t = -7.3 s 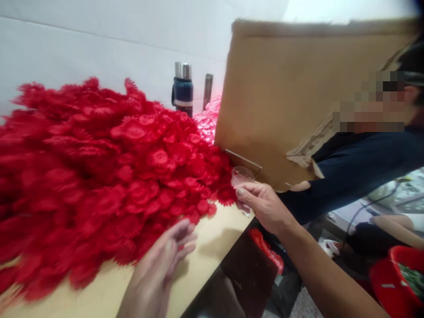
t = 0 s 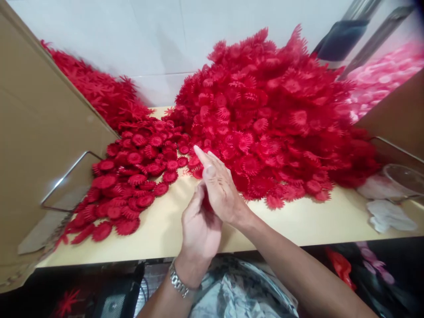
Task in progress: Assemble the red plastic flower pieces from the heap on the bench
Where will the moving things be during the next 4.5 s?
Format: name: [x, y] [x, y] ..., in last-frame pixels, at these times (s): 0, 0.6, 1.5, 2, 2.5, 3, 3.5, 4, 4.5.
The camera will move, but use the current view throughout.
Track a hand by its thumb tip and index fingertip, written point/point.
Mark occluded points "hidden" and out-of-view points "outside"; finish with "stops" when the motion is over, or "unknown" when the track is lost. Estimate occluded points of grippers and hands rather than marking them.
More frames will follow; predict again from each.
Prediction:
small stack of red flower pieces: [207, 200] [194, 202] [216, 205] [216, 207] [213, 200] [210, 208] [211, 214] [204, 199] [198, 206]
left hand: [201, 186]/[209, 173] [200, 198]/[199, 189] [214, 191]/[219, 206] [224, 209]/[223, 196] [220, 198]/[218, 193] [215, 195]/[217, 205] [209, 198]/[219, 207] [208, 198]/[211, 197] [203, 192]/[201, 206]
right hand: [206, 162]/[195, 145] [228, 204]/[216, 199] [217, 209]/[218, 207] [228, 207]/[222, 214] [267, 129]/[257, 131] [235, 191]/[224, 187] [216, 203]/[212, 209] [250, 135]/[242, 137] [201, 204]/[207, 198]

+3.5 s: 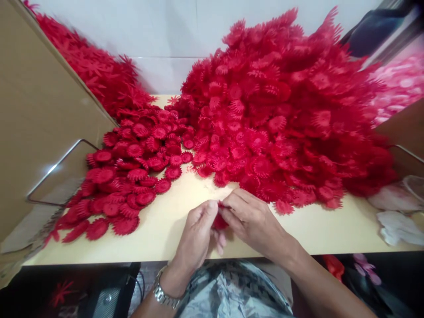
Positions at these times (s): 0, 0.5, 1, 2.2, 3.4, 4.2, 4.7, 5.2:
small stack of red flower pieces: [220, 218] [213, 202] [207, 210] [210, 205] [214, 208] [205, 215] [212, 205] [208, 209]
left hand: [220, 201]/[228, 211] [219, 201]/[220, 199] [213, 194]/[209, 209] [208, 197]/[213, 212] [214, 198]/[214, 211] [208, 207]/[207, 214] [210, 204]/[215, 195] [209, 206]/[210, 193]
right hand: [226, 206]/[221, 213] [272, 134]/[261, 135] [212, 208]/[219, 202] [210, 206]/[215, 211] [207, 215]/[210, 208] [247, 140]/[231, 138] [211, 210]/[212, 203] [217, 195]/[213, 205]

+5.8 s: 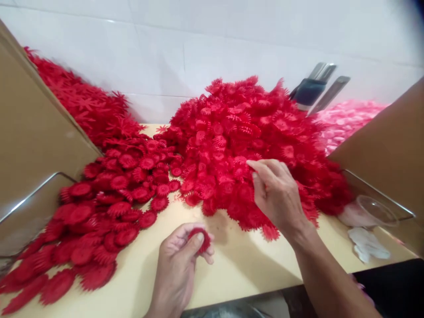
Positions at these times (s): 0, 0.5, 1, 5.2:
small stack of red flower pieces: [199, 240] [211, 244] [212, 243] [210, 224]
left hand: [207, 230]/[205, 227] [211, 233]/[216, 242] [214, 238]/[217, 234] [215, 216]/[209, 218]
right hand: [257, 176]/[246, 165] [209, 254]/[214, 246] [221, 232]/[214, 241] [363, 152]/[362, 147]

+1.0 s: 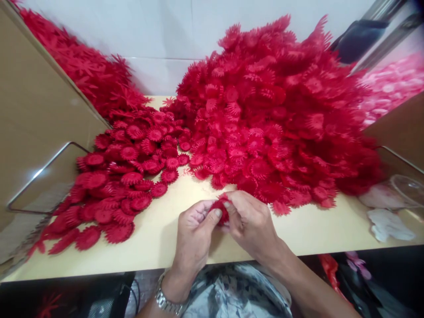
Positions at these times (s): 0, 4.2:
small stack of red flower pieces: [220, 212] [218, 195]
large heap of red flower pieces: [268, 119] [261, 125]
left hand: [223, 208]/[226, 205] [224, 187]/[218, 190]
right hand: [230, 203]/[223, 211] [417, 119]/[416, 113]

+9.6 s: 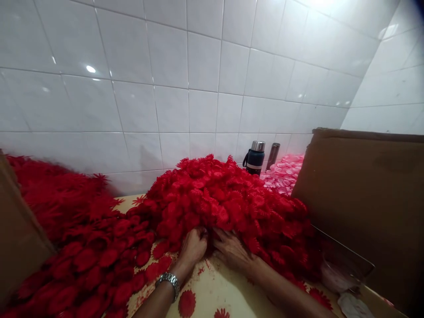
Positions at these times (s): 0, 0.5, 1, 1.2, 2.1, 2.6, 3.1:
left hand: [205, 235]/[209, 237] [211, 222]/[209, 224] [209, 226]/[207, 228] [202, 229]/[204, 230] [192, 204]/[197, 207] [199, 197]/[202, 201] [197, 197]/[201, 198]
right hand: [214, 252]/[206, 239] [211, 242]/[206, 231] [208, 245]/[206, 232] [207, 246]/[205, 232] [209, 208]/[206, 185] [212, 200]/[211, 185] [210, 201]/[210, 184]

